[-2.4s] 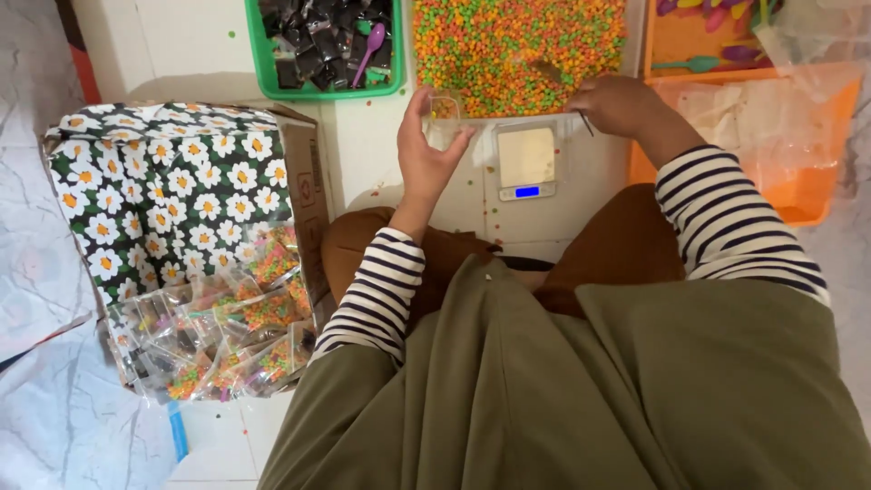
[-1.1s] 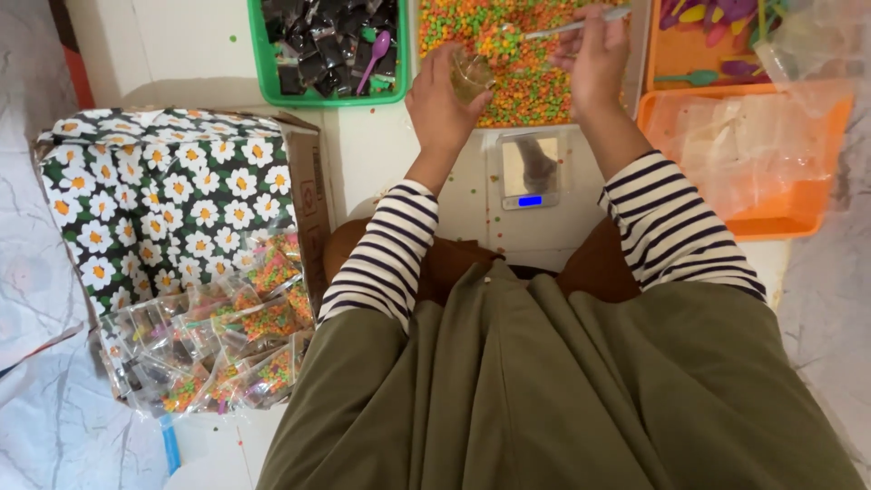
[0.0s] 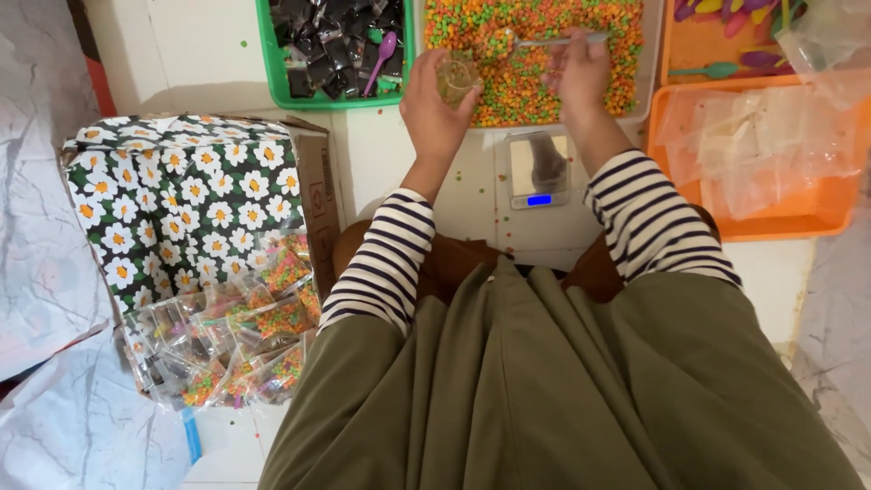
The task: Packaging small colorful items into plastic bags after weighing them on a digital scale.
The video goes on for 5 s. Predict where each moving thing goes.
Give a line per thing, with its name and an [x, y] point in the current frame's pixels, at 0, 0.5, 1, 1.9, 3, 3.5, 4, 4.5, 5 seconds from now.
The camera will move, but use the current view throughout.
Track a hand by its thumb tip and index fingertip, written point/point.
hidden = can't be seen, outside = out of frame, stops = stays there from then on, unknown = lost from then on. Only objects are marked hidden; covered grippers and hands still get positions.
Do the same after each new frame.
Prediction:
metal spoon: [544, 42] [535, 22] [551, 48] [572, 15] [566, 16] [581, 93] [585, 105] stops
small clear zip bag: [457, 79] [471, 69] [456, 75] [480, 70] [502, 57] [481, 116] [507, 189] [531, 214] [520, 177]
left hand: [475, 90]/[444, 52] [498, 83]/[446, 37] [485, 85]/[434, 44] [507, 85]/[467, 38] [531, 82]/[481, 30] [472, 118]/[473, 54] [517, 246]/[547, 129] [566, 299]/[541, 252] [479, 196]/[476, 194]
right hand: [579, 34]/[568, 31] [562, 16]/[553, 12] [580, 44]/[570, 38] [611, 7]/[608, 22] [595, 5]/[588, 1] [590, 109]/[582, 92] [588, 196]/[576, 172] [583, 273]/[583, 268] [696, 271]/[697, 255]

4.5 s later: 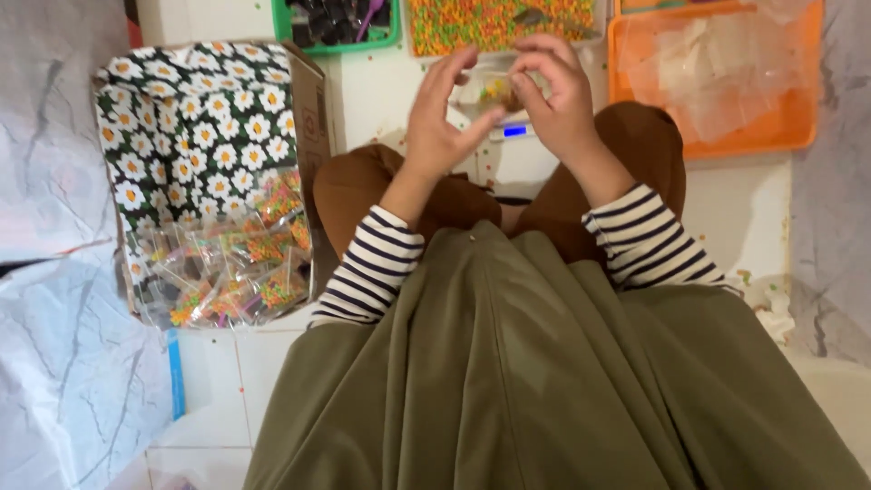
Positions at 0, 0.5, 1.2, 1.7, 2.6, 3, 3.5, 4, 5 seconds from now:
small clear zip bag: [490, 90] [491, 93] [491, 93] [491, 93] [456, 93] [378, 86] [386, 56] [404, 48] [471, 75]
left hand: [504, 110]/[474, 47] [450, 95]/[448, 96] [411, 105]/[406, 113] [395, 112]/[395, 107] [447, 111]/[445, 111] [371, 115]/[367, 113] [369, 48]/[351, 29] [382, 23]/[373, 6] [435, 102]/[446, 57]
right hand: [514, 79]/[514, 76] [629, 114]/[629, 100] [617, 109]/[615, 104] [606, 108]/[602, 103] [494, 121]/[496, 78] [376, 113]/[366, 47] [367, 76]/[373, 23] [380, 67]/[387, 15] [444, 89]/[470, 38]

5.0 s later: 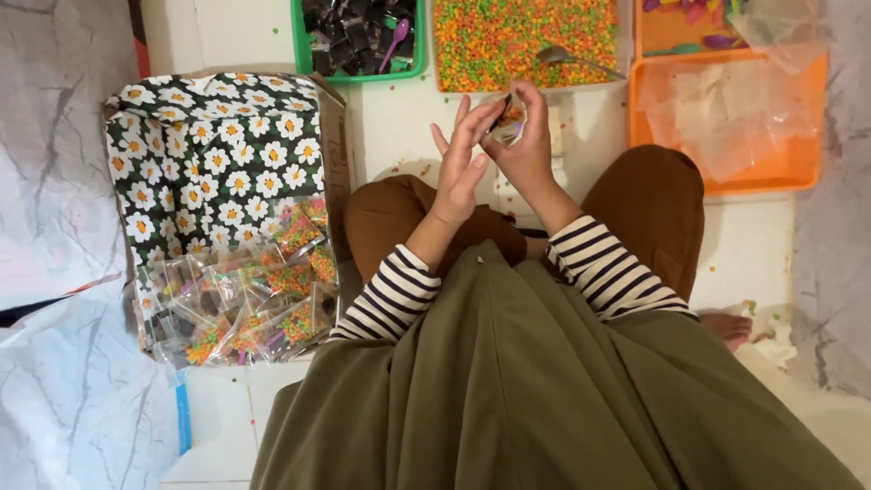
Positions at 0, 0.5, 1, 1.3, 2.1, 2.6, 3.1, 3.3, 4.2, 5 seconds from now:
small clear zip bag: [509, 120] [543, 133] [546, 150] [529, 147] [518, 188] [520, 191] [518, 194] [523, 207] [525, 195] [498, 210]
small black sachet: [499, 112] [559, 139] [557, 155] [539, 151] [525, 185] [509, 183] [507, 184] [515, 191] [527, 192] hidden
left hand: [487, 158]/[494, 109] [573, 180]/[552, 138] [580, 186]/[554, 159] [542, 178]/[515, 135] [523, 181]/[527, 163] [532, 190]/[528, 161] [530, 188]/[529, 160] [538, 196]/[538, 170] [530, 187]/[529, 179] [499, 212]/[493, 205]
right hand: [481, 134]/[515, 86] [513, 149]/[554, 101] [508, 158]/[549, 117] [495, 166]/[551, 124] [542, 176]/[540, 160] [545, 190]/[550, 185] [547, 191]/[558, 186] [556, 197]/[552, 195] [536, 178]/[545, 173] [516, 192]/[517, 186]

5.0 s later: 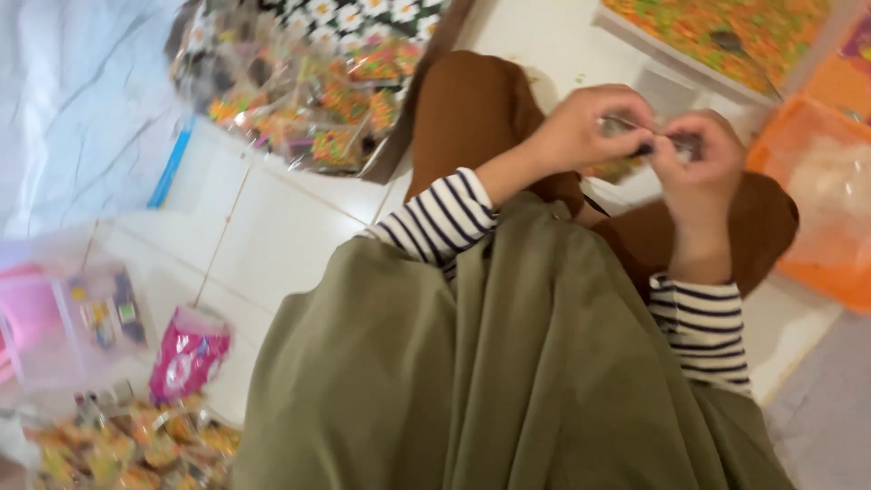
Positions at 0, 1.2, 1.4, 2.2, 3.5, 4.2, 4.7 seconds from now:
small clear zip bag: [629, 150] [293, 107] hidden hidden hidden hidden hidden
small clear zip bag: hidden hidden hidden hidden outside [699, 112] [682, 82]
left hand: [644, 143]/[644, 134] [336, 95]/[309, 95] [363, 50]/[346, 34] [574, 58]/[579, 68] [620, 92]/[620, 87] [682, 110]/[681, 101] [686, 113]/[674, 113]
right hand: [659, 142]/[668, 135] [656, 153]/[657, 143] [655, 145]/[657, 133] [837, 227]/[835, 235] outside [720, 138]/[747, 117] [715, 137]/[708, 120]

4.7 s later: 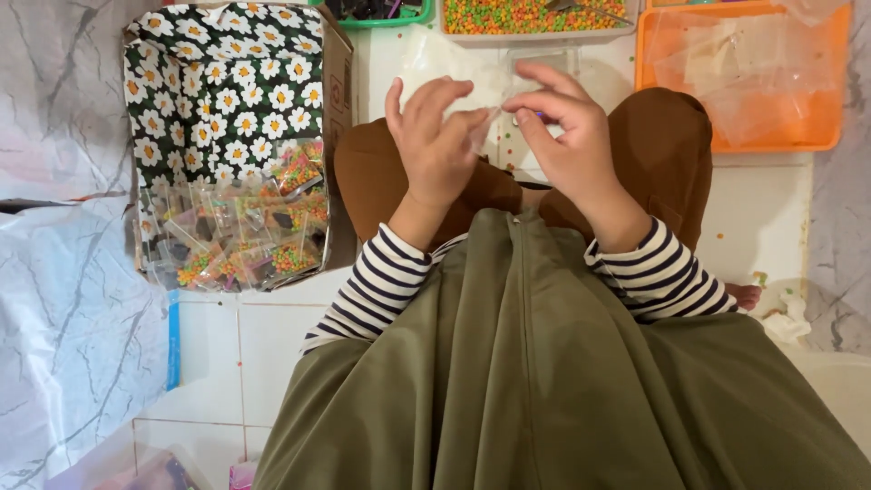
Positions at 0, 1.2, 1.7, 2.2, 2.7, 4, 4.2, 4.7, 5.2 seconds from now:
metal spoon: [588, 10] [588, 10] [588, 10] [588, 10] [588, 10] [588, 10] [588, 10] [588, 10] outside
small clear zip bag: [470, 93] [448, 73] [449, 44] [477, 5] outside outside outside outside outside
left hand: [493, 109]/[479, 117] [448, 121]/[422, 26] [479, 59]/outside outside outside outside outside [566, 15]/outside outside
right hand: [520, 116]/[506, 108] [481, 99]/[476, 49] [449, 60]/[441, 28] outside outside outside outside outside outside

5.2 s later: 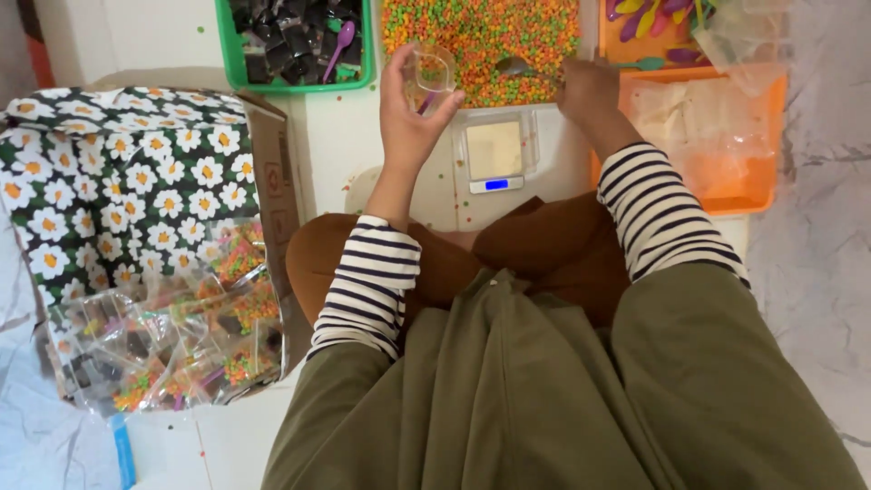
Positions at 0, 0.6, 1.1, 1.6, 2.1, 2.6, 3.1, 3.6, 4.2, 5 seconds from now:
metal spoon: [542, 73] [511, 51] [500, 38] [483, 19] [547, 12] [497, 47] [530, 22] [490, 19] [505, 74] [480, 27]
small clear zip bag: [429, 82] [383, 43] [414, 49] [432, 52] [421, 51] [422, 49] [430, 55] [425, 53] [419, 50] [430, 51]
small purple plastic spoon: [426, 102] [382, 61] hidden hidden hidden [416, 63] [424, 69] [420, 69] [414, 69] hidden
left hand: [462, 98]/[414, 47] [413, 53]/[365, 23] [441, 69]/[395, 19] [460, 75]/[403, 23] [449, 65]/[400, 23] [456, 60]/[393, 22] [461, 79]/[405, 28] [455, 72]/[401, 28] [456, 63]/[394, 25] [464, 70]/[403, 24]
right hand: [568, 88]/[569, 79] [531, 33]/[524, 28] [535, 12]/[524, 7] outside outside [507, 35]/[500, 32] outside/[540, 13] outside/[510, 2] [520, 58]/[509, 58] outside

